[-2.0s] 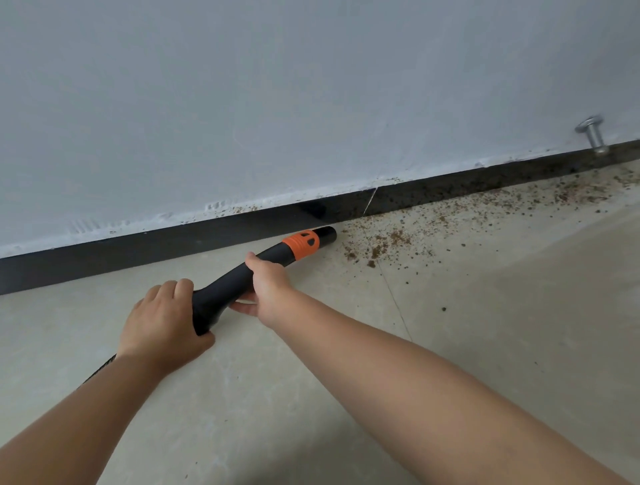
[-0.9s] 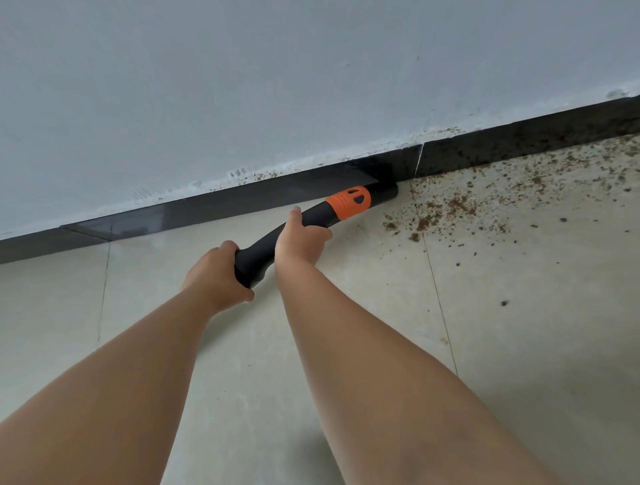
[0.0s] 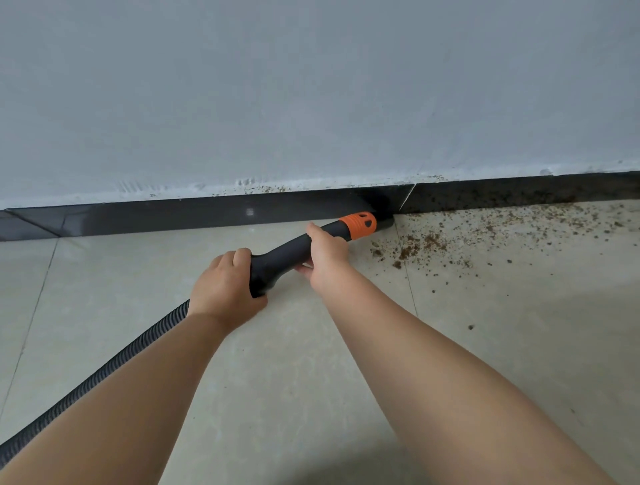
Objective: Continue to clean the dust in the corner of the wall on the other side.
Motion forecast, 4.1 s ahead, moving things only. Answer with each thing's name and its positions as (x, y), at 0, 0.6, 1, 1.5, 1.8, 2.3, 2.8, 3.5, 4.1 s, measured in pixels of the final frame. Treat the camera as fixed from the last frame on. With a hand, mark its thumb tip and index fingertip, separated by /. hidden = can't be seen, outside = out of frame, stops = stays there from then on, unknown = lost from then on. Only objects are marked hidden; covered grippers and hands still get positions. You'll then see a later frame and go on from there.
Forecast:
black vacuum hose with orange-collared handle: (290, 254) (290, 256) (304, 251) (321, 250) (322, 250) (317, 248) (215, 270) (293, 252) (213, 286)
left hand: (256, 286)/(243, 260) (256, 294)/(243, 268) (278, 281)/(260, 255) (297, 276)/(279, 250) (297, 278)/(279, 252) (290, 274)/(276, 248) (180, 316)/(160, 285) (265, 280)/(252, 250) (178, 318)/(168, 284)
right hand: (301, 229)/(314, 238) (299, 231)/(319, 240) (312, 225)/(330, 237) (330, 223)/(346, 234) (330, 223)/(347, 234) (329, 216)/(345, 230) (227, 238)/(251, 250) (306, 223)/(316, 232) (226, 261)/(250, 272)

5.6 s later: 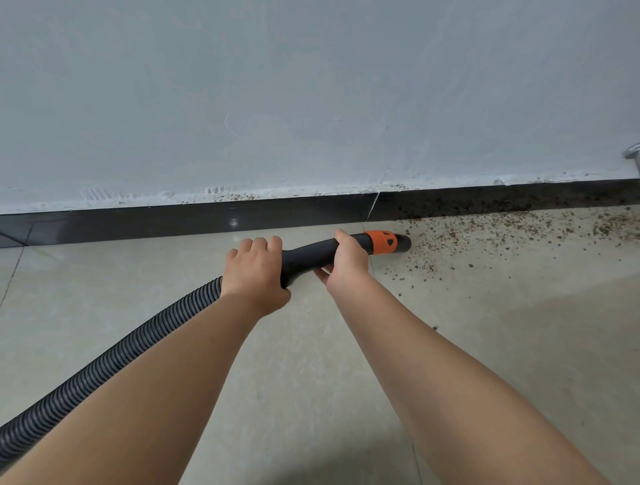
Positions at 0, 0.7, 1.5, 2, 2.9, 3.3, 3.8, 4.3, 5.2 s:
black vacuum hose with orange-collared handle: (308, 257) (214, 270) (273, 265) (228, 271) (191, 290) (213, 294) (174, 270) (165, 283) (273, 281)
left hand: (285, 275)/(275, 248) (181, 311)/(165, 283) (243, 291)/(231, 263) (194, 322)/(180, 294) (146, 335)/(141, 292) (170, 338)/(172, 297) (130, 301)/(118, 265) (114, 320)/(106, 282) (239, 309)/(233, 266)
right hand: (327, 232)/(336, 250) (229, 243)/(247, 254) (287, 240)/(300, 252) (240, 246)/(254, 251) (210, 267)/(231, 283) (229, 271)/(247, 287) (192, 246)/(221, 262) (176, 263)/(196, 274) (288, 260)/(299, 273)

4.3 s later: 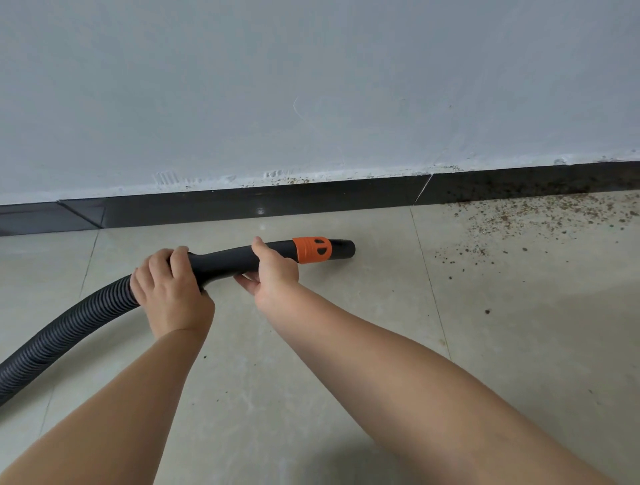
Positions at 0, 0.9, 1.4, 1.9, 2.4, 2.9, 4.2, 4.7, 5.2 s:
black vacuum hose with orange-collared handle: (232, 261) (329, 261) (353, 256) (346, 254) (339, 270) (375, 262) (378, 300) (399, 283) (427, 276)
left hand: (189, 294)/(181, 259) (298, 287)/(291, 246) (316, 286)/(311, 255) (309, 283)/(304, 253) (304, 292)/(297, 265) (353, 279)/(343, 255) (329, 345)/(333, 309) (354, 333)/(360, 296) (384, 324)/(392, 289)
right hand: (245, 241)/(259, 253) (346, 240)/(355, 253) (373, 235)/(381, 249) (370, 235)/(379, 248) (362, 251)/(370, 263) (399, 240)/(402, 255) (398, 279)/(401, 290) (419, 261)/(419, 275) (451, 252)/(449, 266)

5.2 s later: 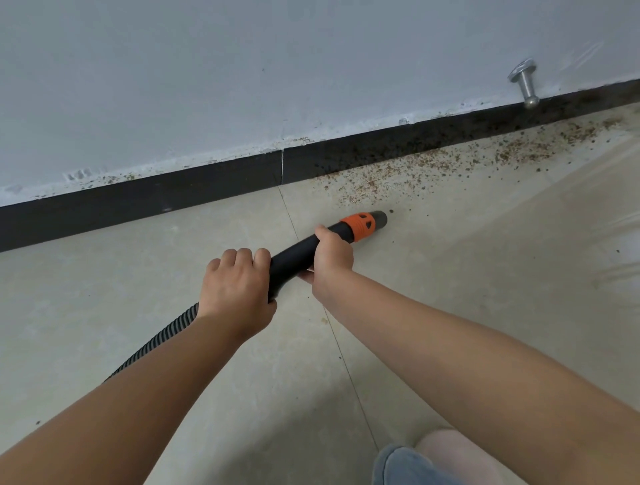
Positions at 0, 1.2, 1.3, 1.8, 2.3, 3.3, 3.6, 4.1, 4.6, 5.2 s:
black vacuum hose with orange-collared handle: (292, 260) (232, 262) (233, 256) (283, 241) (256, 236) (250, 226) (291, 215) (217, 249) (243, 227) (222, 259)
left hand: (255, 322)/(252, 283) (193, 323)/(185, 289) (197, 318)/(188, 284) (249, 302)/(241, 267) (222, 298)/(212, 263) (221, 290)/(209, 256) (271, 244)/(255, 218) (188, 307)/(173, 277) (221, 255)/(205, 226) (199, 294)/(181, 260)
right hand: (311, 230)/(318, 243) (248, 229)/(263, 243) (250, 223)/(263, 237) (297, 212)/(302, 223) (270, 204)/(275, 216) (267, 192)/(269, 206) (307, 182)/(309, 198) (241, 212)/(252, 225) (261, 192)/(262, 204) (241, 226)/(257, 237)

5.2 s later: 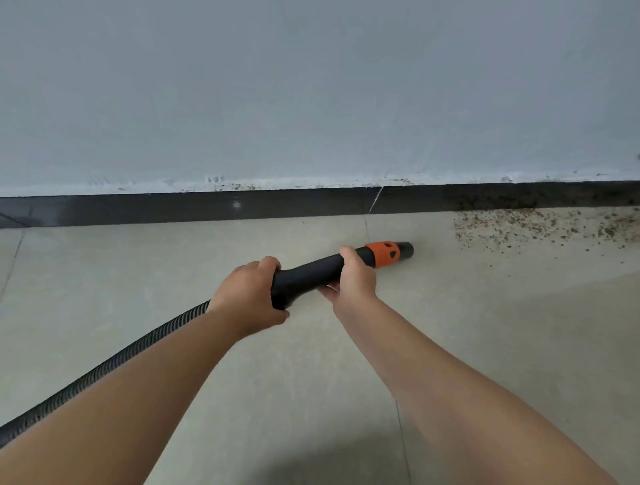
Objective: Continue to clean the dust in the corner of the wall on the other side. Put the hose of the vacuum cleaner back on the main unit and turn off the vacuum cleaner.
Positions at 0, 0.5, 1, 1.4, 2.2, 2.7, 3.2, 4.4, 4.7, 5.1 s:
black vacuum hose with orange-collared handle: (311, 275) (64, 405) hidden hidden hidden hidden hidden hidden hidden hidden
left hand: (288, 302)/(278, 268) outside unknown
right hand: (334, 250)/(342, 261) (92, 310)/(195, 328) unknown

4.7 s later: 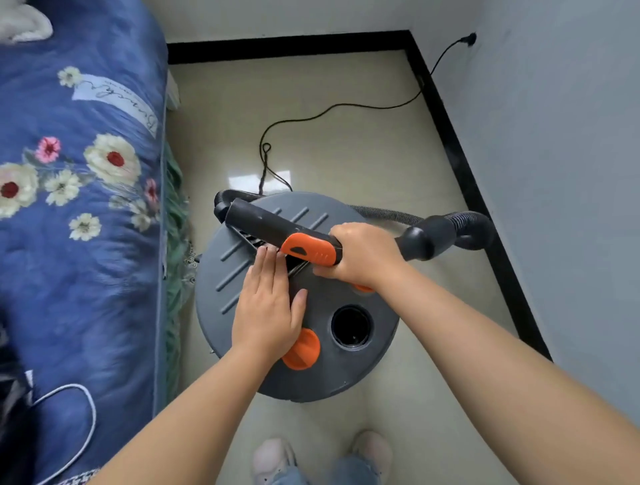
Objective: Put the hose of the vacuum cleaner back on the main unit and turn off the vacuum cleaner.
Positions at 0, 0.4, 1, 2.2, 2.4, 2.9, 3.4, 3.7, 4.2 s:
black vacuum hose with orange-collared handle: (368, 252) (394, 349) (417, 386) (430, 463) outside outside outside outside outside
gray canister vacuum cleaner: (299, 297) (310, 322) (318, 331) (345, 364) (368, 401) outside outside outside outside
left hand: (300, 289)/(272, 266) (306, 352)/(282, 320) (327, 420)/(302, 377) outside/(322, 444) outside outside outside outside outside
right hand: (310, 261)/(332, 244) (335, 351)/(356, 286) (365, 400)/(369, 317) (386, 461)/(387, 384) outside/(426, 454) outside outside outside outside

